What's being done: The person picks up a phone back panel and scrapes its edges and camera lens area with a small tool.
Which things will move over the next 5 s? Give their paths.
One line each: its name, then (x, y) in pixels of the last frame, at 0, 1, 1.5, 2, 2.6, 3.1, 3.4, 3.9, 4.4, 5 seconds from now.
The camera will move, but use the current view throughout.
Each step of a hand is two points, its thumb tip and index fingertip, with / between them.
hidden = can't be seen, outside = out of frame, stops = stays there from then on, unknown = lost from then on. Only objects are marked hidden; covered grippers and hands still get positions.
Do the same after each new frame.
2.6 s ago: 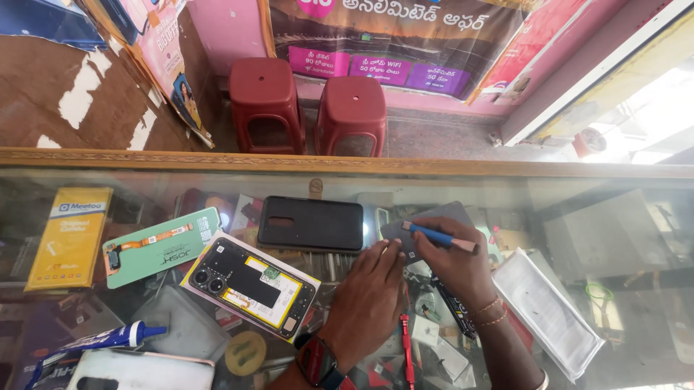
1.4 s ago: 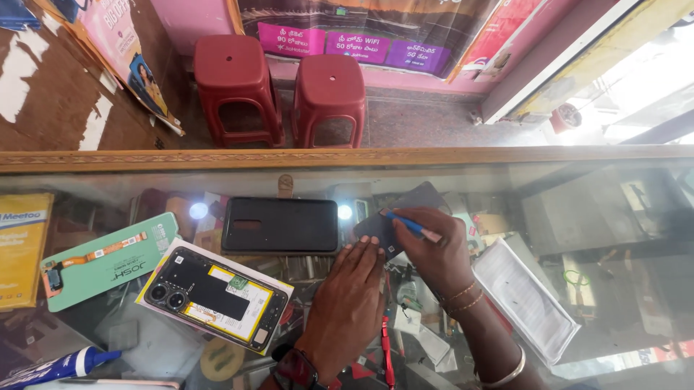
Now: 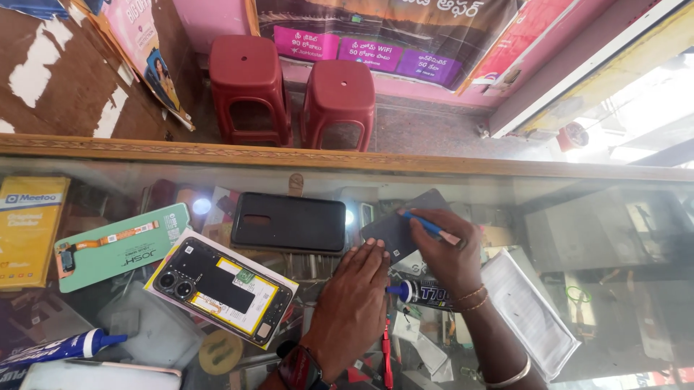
dark grey phone back panel: (399, 227) (403, 230) (407, 218) (409, 220) (426, 222) (418, 220) (417, 219) (417, 217) (392, 235) (406, 229)
small blue-handled brush tool: (430, 227) (425, 229) (401, 242) (401, 244) (402, 239) (405, 242) (404, 238) (398, 238) (418, 229) (462, 210)
right hand: (414, 223)/(412, 211) (402, 226)/(398, 215) (382, 240)/(377, 226) (382, 240)/(380, 226) (388, 240)/(387, 226) (384, 238)/(382, 227) (382, 235)/(379, 223) (382, 232)/(381, 222) (397, 226)/(397, 215) (443, 205)/(443, 196)

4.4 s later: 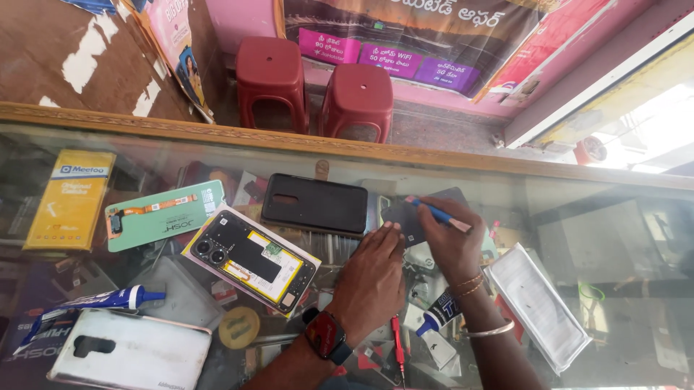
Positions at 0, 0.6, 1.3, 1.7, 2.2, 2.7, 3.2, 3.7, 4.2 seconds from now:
dark grey phone back panel: (414, 219) (428, 214) (430, 212) (453, 225) (444, 221) (409, 250) (392, 239) (395, 243) (392, 247)
small blue-handled brush tool: (439, 214) (481, 200) (512, 185) (581, 224) (530, 253) (476, 247) (451, 239) stops
left hand: (398, 269)/(397, 233) (409, 270)/(403, 232) (398, 266)/(401, 231) (428, 253)/(427, 207) (443, 241)/(429, 219) (434, 253)/(424, 247) (414, 248)/(406, 242) (416, 249)/(411, 248) (413, 253)/(408, 255)
right hand: (419, 210)/(419, 200) (463, 195)/(463, 187) (498, 182)/(492, 176) (558, 210)/(533, 217) (500, 244)/(490, 240) (446, 248)/(439, 243) (429, 235)/(424, 235) (432, 239)/(429, 237) (427, 239)/(424, 242)

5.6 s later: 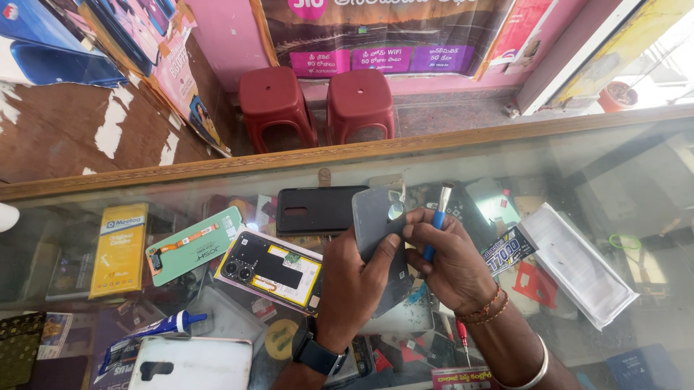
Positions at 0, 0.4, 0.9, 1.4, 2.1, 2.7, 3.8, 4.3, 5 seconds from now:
dark grey phone back panel: (380, 232) (375, 233) (378, 233) (376, 228) (354, 234) (374, 236) stops
small blue-handled brush tool: (438, 220) (440, 223) (434, 239) (443, 241) (481, 246) (443, 230) (437, 236) stops
left hand: (397, 234)/(392, 239) (392, 234)/(390, 235) (391, 236)/(389, 232) (391, 232)/(387, 234) (366, 221)/(366, 223) (393, 242)/(387, 244) (388, 243)/(383, 240) stops
right hand: (413, 225)/(410, 223) (412, 230)/(402, 225) (404, 227)/(402, 223) (407, 228)/(409, 227) (459, 233)/(453, 253) (409, 236)/(406, 238) (406, 243)/(401, 240) stops

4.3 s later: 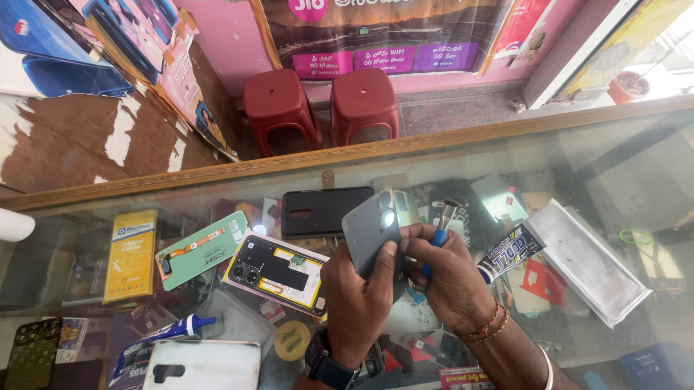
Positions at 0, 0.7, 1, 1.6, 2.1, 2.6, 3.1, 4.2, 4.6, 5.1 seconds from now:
dark grey phone back panel: (375, 238) (372, 238) (371, 238) (371, 239) (376, 247) (390, 255) (410, 257) (397, 250) (390, 260) (392, 274)
small blue-handled brush tool: (439, 236) (437, 236) (440, 236) (444, 237) (439, 239) (448, 233) (460, 238) (446, 250) (440, 251) (454, 247)
left hand: (390, 243)/(386, 241) (388, 243)/(384, 240) (387, 241)/(383, 239) (388, 240)/(384, 240) (389, 245)/(385, 249) (408, 254)/(403, 245) (429, 266)/(420, 248) (405, 264)/(399, 253) (399, 263)/(396, 246) (394, 266)/(392, 253)
right hand: (407, 243)/(401, 240) (406, 243)/(403, 240) (407, 248)/(402, 241) (407, 253)/(402, 246) (403, 259)/(403, 256) (406, 247)/(405, 238) (422, 256)/(426, 258) (411, 255)/(417, 247) (400, 254)/(410, 251) (418, 240)/(428, 237)

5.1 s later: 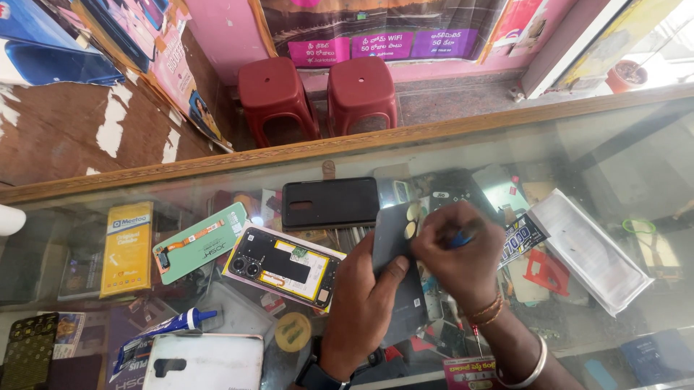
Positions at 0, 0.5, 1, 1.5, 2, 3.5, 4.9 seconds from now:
dark grey phone back panel: (399, 265) (377, 271) (375, 273) (394, 288) (384, 295) (395, 289) (400, 294)
small blue-handled brush tool: (461, 237) (499, 236) (470, 224) (463, 212) (452, 223) (461, 225) (467, 225)
left hand: (402, 258)/(399, 244) (382, 255)/(381, 243) (383, 258)/(383, 243) (401, 275)/(403, 256) (400, 250)/(399, 252) (404, 245)/(405, 240) (406, 245)/(406, 241)
right hand: (424, 231)/(434, 228) (477, 212)/(467, 238) (427, 223)/(435, 236) (428, 201)/(420, 217) (415, 226)/(408, 241) (421, 241)/(414, 239) (420, 240)/(416, 242)

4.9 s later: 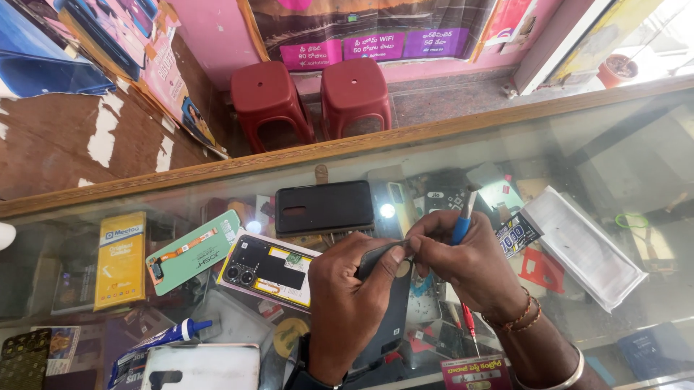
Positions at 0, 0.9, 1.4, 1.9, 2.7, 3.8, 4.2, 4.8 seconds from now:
dark grey phone back panel: (396, 298) (388, 294) (391, 298) (409, 284) (413, 282) (411, 279) (412, 286) (419, 296)
small blue-handled brush tool: (462, 226) (478, 241) (453, 275) (466, 243) (472, 242) (472, 253) (472, 255) (486, 228)
left hand: (400, 248)/(401, 244) (357, 231)/(382, 234) (357, 248)/(366, 248) (390, 246)/(392, 244) (395, 236)/(398, 236) (385, 246)/(394, 242) (384, 248)/(394, 243) (367, 248)/(390, 236)
right hand: (416, 243)/(411, 244) (431, 248)/(425, 250) (412, 295)/(413, 273) (408, 253)/(406, 242) (412, 244)/(412, 236) (411, 248)/(413, 239) (411, 248)/(412, 239) (436, 234)/(430, 227)

